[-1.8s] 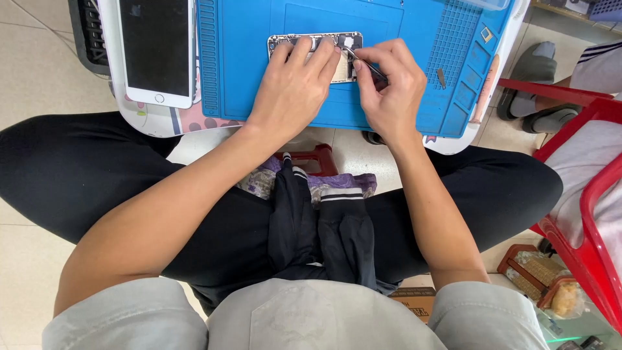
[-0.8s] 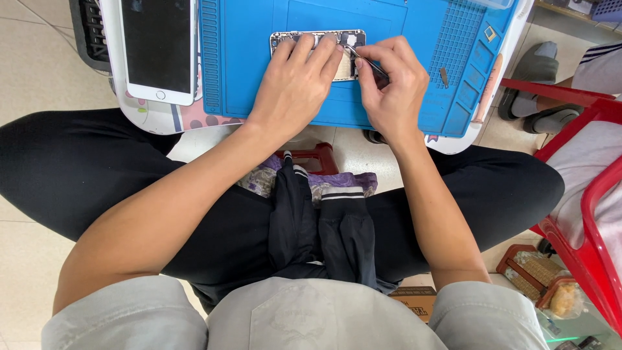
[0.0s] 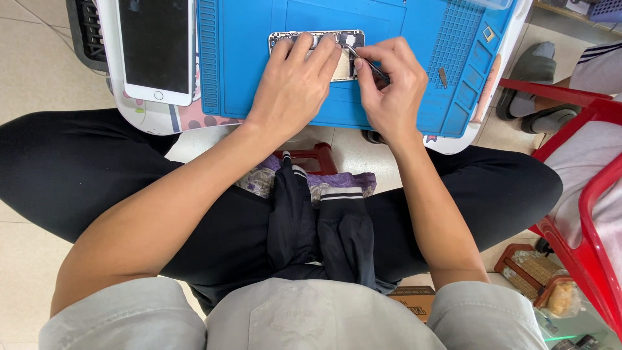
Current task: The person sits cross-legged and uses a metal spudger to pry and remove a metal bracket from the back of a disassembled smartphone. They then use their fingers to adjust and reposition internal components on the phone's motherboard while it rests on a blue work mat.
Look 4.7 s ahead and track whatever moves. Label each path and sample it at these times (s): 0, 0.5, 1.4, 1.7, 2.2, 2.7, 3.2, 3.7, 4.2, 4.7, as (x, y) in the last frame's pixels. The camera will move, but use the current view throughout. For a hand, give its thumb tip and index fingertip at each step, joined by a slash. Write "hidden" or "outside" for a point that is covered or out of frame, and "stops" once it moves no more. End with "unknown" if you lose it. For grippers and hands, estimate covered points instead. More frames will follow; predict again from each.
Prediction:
opened smartphone chassis: (317, 56) (317, 57) (316, 57) (317, 57) (316, 57) (316, 57) (318, 55) (337, 68) (357, 92) (353, 95)
curved metal tweezers: (374, 68) (374, 68) (374, 68) (374, 67) (372, 69) (373, 68) (389, 57) (386, 67) (402, 83) (398, 88)
left hand: (322, 60)/(331, 48) (321, 61)/(332, 45) (322, 63)/(330, 47) (323, 63)/(331, 47) (323, 61)/(334, 45) (323, 65)/(332, 47) (330, 45)/(321, 29) (333, 51)/(346, 28) (356, 79)/(352, 70) (349, 80)/(344, 79)
right hand: (362, 56)/(356, 54) (361, 56)/(356, 53) (362, 57)/(356, 54) (361, 56)/(356, 52) (359, 57)/(355, 53) (360, 57)/(354, 53) (374, 48)/(383, 23) (355, 56)/(372, 31) (364, 69)/(388, 41) (364, 75)/(386, 51)

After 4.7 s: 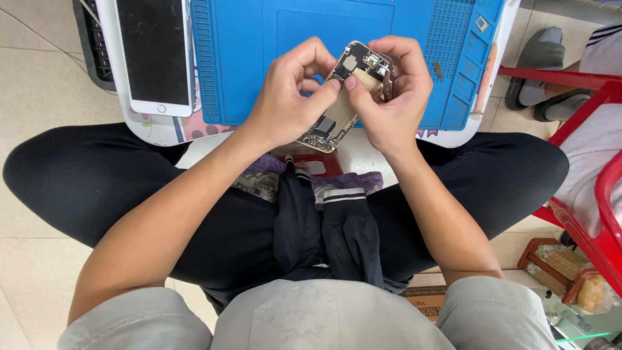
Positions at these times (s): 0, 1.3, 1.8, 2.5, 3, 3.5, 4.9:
opened smartphone chassis: (343, 96) (332, 91) (332, 92) (331, 95) stops
curved metal tweezers: (387, 86) (403, 72) (379, 87) (376, 88) (373, 92) (369, 96) (369, 96)
left hand: (338, 82)/(333, 81) (327, 72)/(323, 74) (329, 76)/(325, 75) (326, 81)/(328, 79) stops
right hand: (353, 76)/(372, 51) (385, 64)/(389, 52) (362, 77)/(361, 75) (358, 81)/(357, 77) (355, 81)/(354, 78) (356, 79)/(349, 86) (351, 79)/(349, 84)

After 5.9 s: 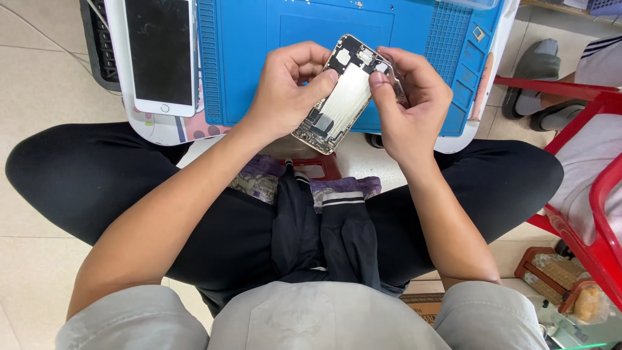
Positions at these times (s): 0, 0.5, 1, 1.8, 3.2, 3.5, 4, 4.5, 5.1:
curved metal tweezers: (398, 87) (397, 89) (393, 91) (393, 92) (392, 94) (387, 99) (375, 100) stops
left hand: (338, 72)/(344, 70) (332, 78)/(337, 77) (328, 78)/(335, 77) (328, 77)/(334, 78) (326, 81)/(326, 85) (326, 76)/(329, 82) (330, 82)/(337, 81) stops
right hand: (379, 73)/(382, 53) (375, 73)/(381, 57) (372, 76)/(377, 61) (372, 76)/(377, 61) (371, 79)/(376, 62) (373, 90)/(371, 76) (366, 85)/(360, 83) (363, 87)/(355, 91) (366, 87)/(355, 90)

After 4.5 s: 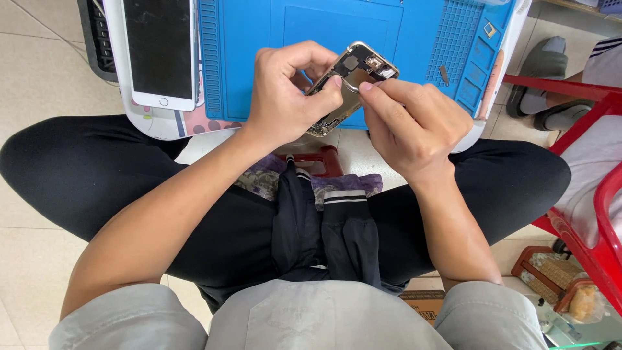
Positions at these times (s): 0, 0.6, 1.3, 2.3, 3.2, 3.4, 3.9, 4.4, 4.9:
left hand: (336, 78)/(343, 76) (334, 81)/(340, 79) (331, 82)/(337, 80) (336, 89)/(334, 87) (334, 87)/(338, 85) (336, 87)/(337, 88) (336, 88)/(339, 86) (336, 88)/(339, 85) (334, 84)/(332, 85)

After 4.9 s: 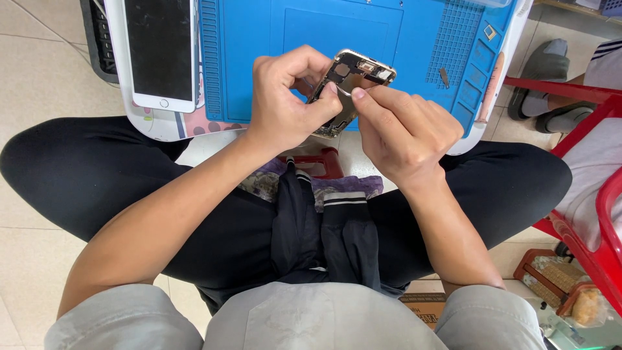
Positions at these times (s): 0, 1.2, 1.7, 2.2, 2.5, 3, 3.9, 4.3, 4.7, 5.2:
opened smartphone chassis: (343, 94) (347, 93) (345, 94) (347, 92) (344, 92) (360, 90) (347, 96) (346, 98) (344, 101) (342, 101)
curved metal tweezers: (376, 103) (381, 106) (377, 106) (378, 105) (376, 105) (410, 83) (391, 92) (392, 94) stops
left hand: (333, 86)/(331, 87) (335, 86)/(336, 81) (335, 87)/(335, 82) (335, 85)/(337, 81) (331, 83)/(335, 80) (348, 70)/(359, 63) (345, 76)/(364, 75) (343, 79)/(362, 78) (343, 82)/(358, 83) (341, 82)/(357, 82)
right hand: (372, 91)/(356, 94) (367, 92)/(363, 95) (362, 94)/(357, 95) (363, 92)/(361, 95) (360, 93)/(358, 95) (400, 80)/(407, 63) (375, 81)/(372, 75) (377, 81)/(367, 79) (374, 88)/(369, 84) (373, 88)/(367, 82)

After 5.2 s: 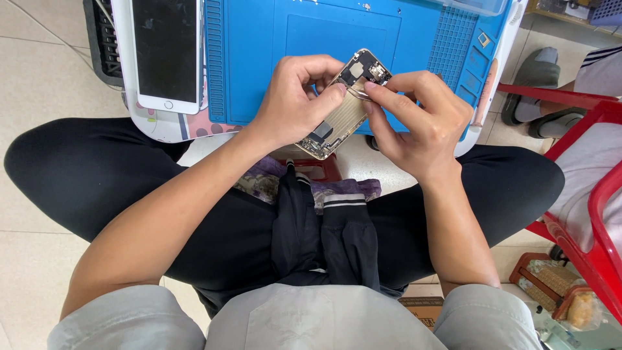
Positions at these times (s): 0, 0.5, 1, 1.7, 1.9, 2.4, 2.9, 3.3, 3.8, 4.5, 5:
opened smartphone chassis: (343, 104) (342, 104) (341, 104) (341, 106) (347, 106) (335, 92) (313, 73) (318, 68) stops
curved metal tweezers: (390, 100) (389, 100) (389, 99) (388, 103) (405, 105) (419, 75) (409, 94) (415, 100) stops
small dark metal bracket: (440, 82) (440, 82) (440, 82) (440, 82) (440, 82) (440, 82) (440, 82) (440, 82) (446, 81) (442, 78) (423, 63)
left hand: (342, 85)/(358, 85) (343, 87)/(359, 88) (342, 86)/(356, 89) (340, 90)/(347, 93) (343, 89)/(348, 96) (328, 69)/(310, 89) (327, 61)/(340, 50) (335, 53)/(346, 44) (341, 59)/(349, 48) (330, 65)/(335, 63) (329, 70)/(330, 68)
right hand: (373, 91)/(367, 85) (372, 89)/(366, 86) (372, 90)/(365, 87) (371, 93)/(364, 92) (383, 97)/(385, 86) (410, 61)/(405, 58) (404, 92)/(409, 92) (513, 58)/(507, 61) (443, 77)/(459, 74) (440, 79)/(444, 82) (425, 68)/(424, 66)

